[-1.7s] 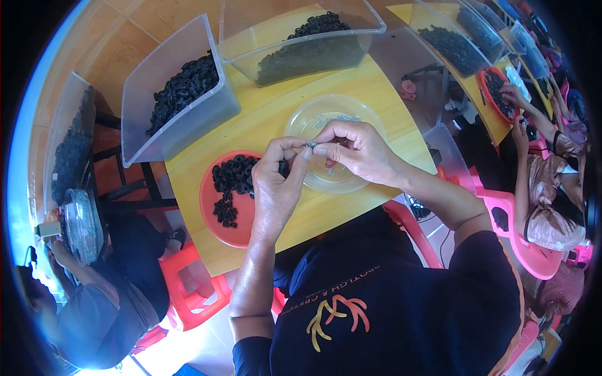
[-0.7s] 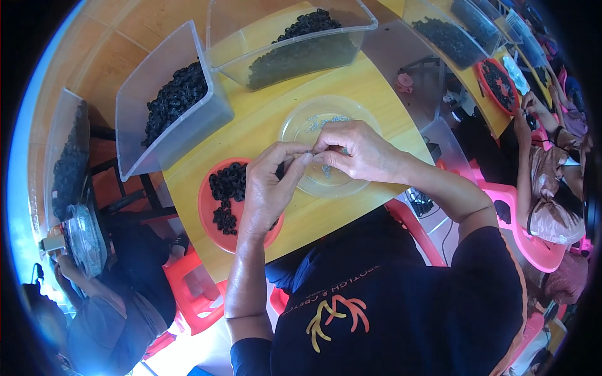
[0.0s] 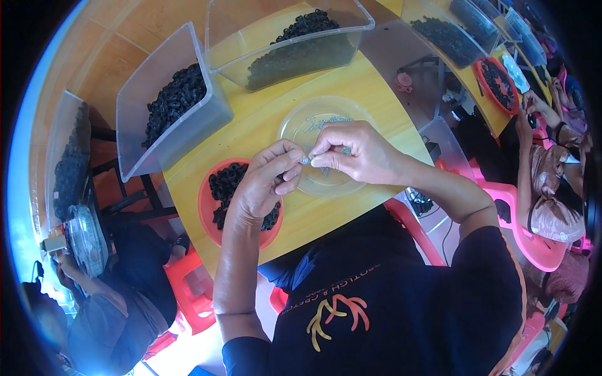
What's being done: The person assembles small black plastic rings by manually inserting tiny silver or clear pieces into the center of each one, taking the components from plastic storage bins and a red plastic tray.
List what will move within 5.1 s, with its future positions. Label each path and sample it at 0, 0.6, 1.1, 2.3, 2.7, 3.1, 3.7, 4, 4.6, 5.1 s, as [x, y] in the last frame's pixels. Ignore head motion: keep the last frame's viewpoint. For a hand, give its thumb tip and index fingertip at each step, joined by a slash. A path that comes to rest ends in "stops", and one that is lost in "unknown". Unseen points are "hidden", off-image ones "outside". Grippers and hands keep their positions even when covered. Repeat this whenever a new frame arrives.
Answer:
black plastic ring: [280, 176] [279, 165] [278, 157] [242, 228] [236, 229] [219, 238] [230, 238] [237, 234] [258, 219] [263, 230]
tiny silver spring: hidden hidden hidden hidden hidden hidden hidden hidden [252, 217] [263, 228]
left hand: [296, 150]/[301, 157] [300, 155]/[308, 173] [295, 145]/[291, 149] [241, 236]/[230, 204] [240, 238]/[228, 212] [218, 244]/[215, 225] [227, 245]/[223, 231] [232, 241]/[231, 224] [253, 228]/[251, 214] [262, 236]/[259, 225]
right hand: [318, 163]/[319, 157] [320, 158]/[321, 154] [326, 135]/[328, 129] [326, 150]/[326, 144] [311, 143]/[310, 137] [318, 128]/[316, 124] [306, 142]/[307, 135] [301, 135]/[298, 129] [257, 218]/[250, 210] [275, 231]/[261, 228]

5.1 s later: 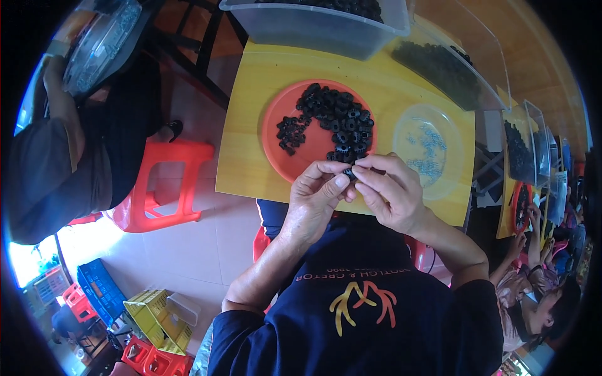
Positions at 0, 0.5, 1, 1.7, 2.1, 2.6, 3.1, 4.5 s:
black plastic ring: [349, 174] [269, 172] [287, 172] [264, 169] [265, 167] [265, 166] [273, 163] [332, 172]
tiny silver spring: [351, 171] [270, 171] [288, 171] [265, 168] [266, 166] [266, 165] [275, 163] hidden
small black plastic insert: hidden hidden hidden hidden hidden hidden [305, 157] [336, 171]
left hand: [339, 178]/[344, 165] [264, 177]/[266, 166] [279, 177]/[282, 163] [258, 176]/[260, 163] [258, 174]/[261, 161] [260, 172]/[262, 160] [266, 170]/[269, 156] [327, 175]/[329, 166]
right hand: [360, 183]/[360, 171] [351, 163]/[349, 154] [334, 171]/[330, 162] [300, 158]/[301, 151] [296, 160]/[299, 151] [290, 161]/[289, 149] [311, 160]/[308, 156] [340, 178]/[350, 176]

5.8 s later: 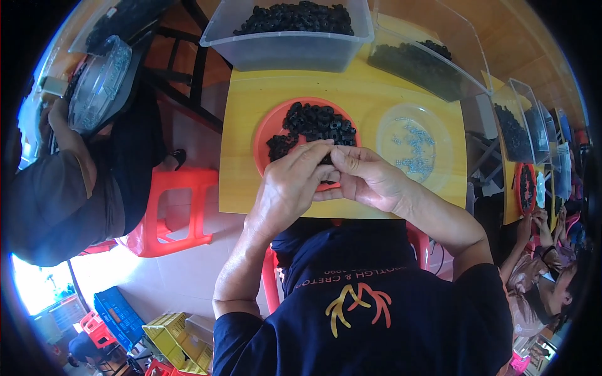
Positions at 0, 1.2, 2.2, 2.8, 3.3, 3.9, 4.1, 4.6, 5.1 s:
black plastic ring: hidden [307, 177] [307, 177] [313, 179] [323, 177] [325, 171] [327, 173] [336, 169] [351, 171]
left hand: [322, 166]/[328, 145] [307, 181]/[306, 172] [305, 184]/[307, 171] [311, 184]/[311, 169] [320, 183]/[321, 167] [322, 176]/[320, 163] [324, 178]/[323, 165] [332, 172]/[332, 161] [348, 180]/[348, 167]
right hand: [342, 146]/[315, 155] [421, 133]/[413, 131] [396, 137]/[396, 134] [400, 148]/[400, 143] [393, 148]/[398, 143] [394, 142]/[395, 135] [384, 143]/[386, 133] [389, 144]/[392, 136] [365, 174]/[368, 164]

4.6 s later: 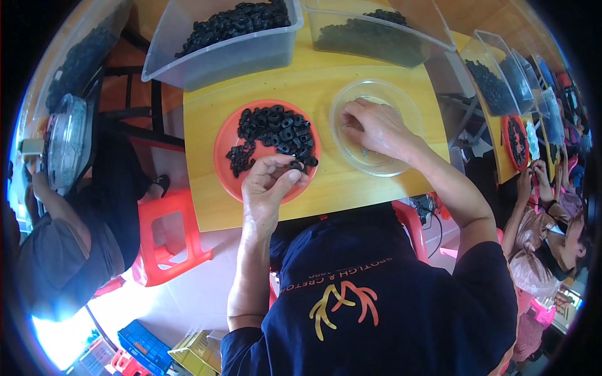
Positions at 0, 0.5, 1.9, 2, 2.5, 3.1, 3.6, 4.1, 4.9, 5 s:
black plastic ring: [296, 167] [311, 167] [246, 196] [246, 191] [262, 177] [284, 182] [284, 176] [278, 163] hidden hidden
tiny silver spring: hidden [315, 160] [247, 194] [246, 190] hidden hidden hidden hidden hidden hidden
small black plastic insert: hidden hidden hidden hidden [261, 172] [286, 180] [285, 175] [280, 161] hidden hidden
left hand: [293, 172]/[291, 160] [311, 176]/[307, 163] [247, 201]/[241, 190] [246, 197]/[242, 187] [263, 182]/[261, 170] [281, 187]/[280, 175] [281, 181]/[280, 170] [287, 172]/[282, 144] [209, 25]/[194, 7] [227, 37]/[214, 17]
right hand: [351, 127]/[353, 118] [323, 167]/[325, 155] [266, 165]/[262, 160] [259, 161]/[253, 156] [265, 171]/[261, 169] [285, 181]/[299, 182] [287, 174]/[303, 174] [289, 146]/[270, 167] [381, 81]/[372, 82] [380, 103]/[376, 101]

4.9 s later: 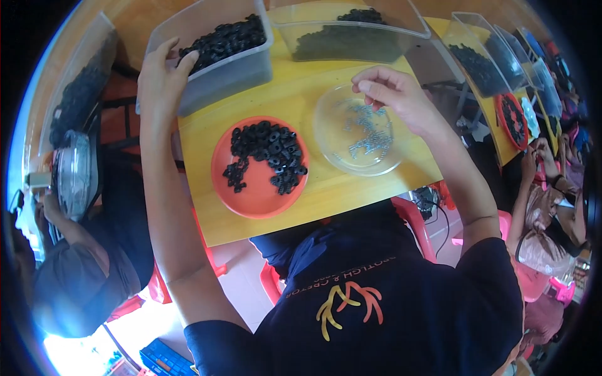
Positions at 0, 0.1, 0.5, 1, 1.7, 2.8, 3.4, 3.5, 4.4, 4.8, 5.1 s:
black plastic ring: hidden hidden hidden hidden hidden [279, 200] [237, 216] [236, 217] [258, 194] [286, 202] [292, 201]
tiny silver spring: hidden hidden hidden hidden [345, 132] [278, 197] [237, 215] [236, 216] hidden hidden hidden
small black plastic insert: hidden hidden hidden hidden hidden hidden hidden hidden [256, 190] [288, 200] [293, 198]
left hand: [194, 52]/[178, 37] [211, 63]/[197, 45] [266, 162]/[258, 146] [237, 184]/[233, 171] [278, 187]/[272, 176] [281, 204]/[275, 196] [239, 221]/[232, 217] [238, 222]/[231, 217] [256, 198]/[256, 190] [285, 207]/[282, 197] [291, 205]/[289, 197]
right hand: [362, 83]/[354, 86] [366, 105]/[363, 103] [353, 133]/[354, 128] [359, 135]/[351, 129] [350, 134]/[344, 130] [292, 198]/[280, 192] [254, 187]/[254, 177] [255, 186]/[256, 176] [262, 189]/[258, 186] [289, 205]/[306, 205] [296, 202]/[314, 206]

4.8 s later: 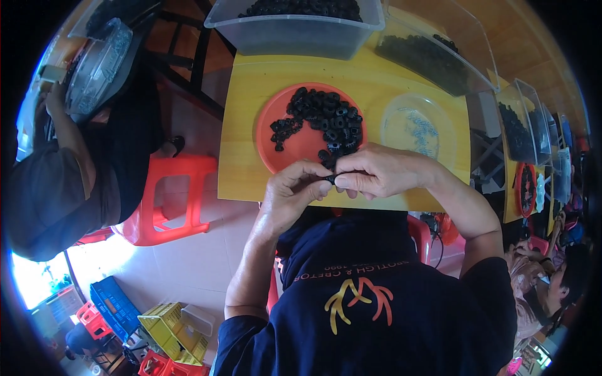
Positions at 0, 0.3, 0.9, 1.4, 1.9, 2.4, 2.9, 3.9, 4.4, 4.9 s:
black plastic ring: [331, 179] [335, 179] [328, 171] [327, 154] [335, 148] hidden hidden hidden hidden hidden
tiny silver spring: hidden hidden hidden hidden hidden hidden hidden hidden [366, 153] [347, 165]
small black plastic insert: [334, 177] [337, 177] [330, 170] [329, 154] hidden hidden hidden hidden hidden hidden
left hand: [328, 183]/[328, 172] [331, 184]/[331, 175] [327, 174]/[326, 165] [332, 167]/[334, 144] [331, 154]/[339, 128] outside [303, 128]/[303, 108] [316, 157]/[320, 149] [334, 165]/[333, 150] [337, 175]/[335, 159]
right hand: [339, 182]/[349, 188] [341, 182]/[354, 192] [337, 174]/[350, 185] [339, 152]/[315, 158] [355, 141]/[325, 147] [423, 110]/[413, 106] [394, 127]/[397, 123] [401, 136]/[406, 132] [376, 153]/[375, 146] [357, 170]/[360, 162]

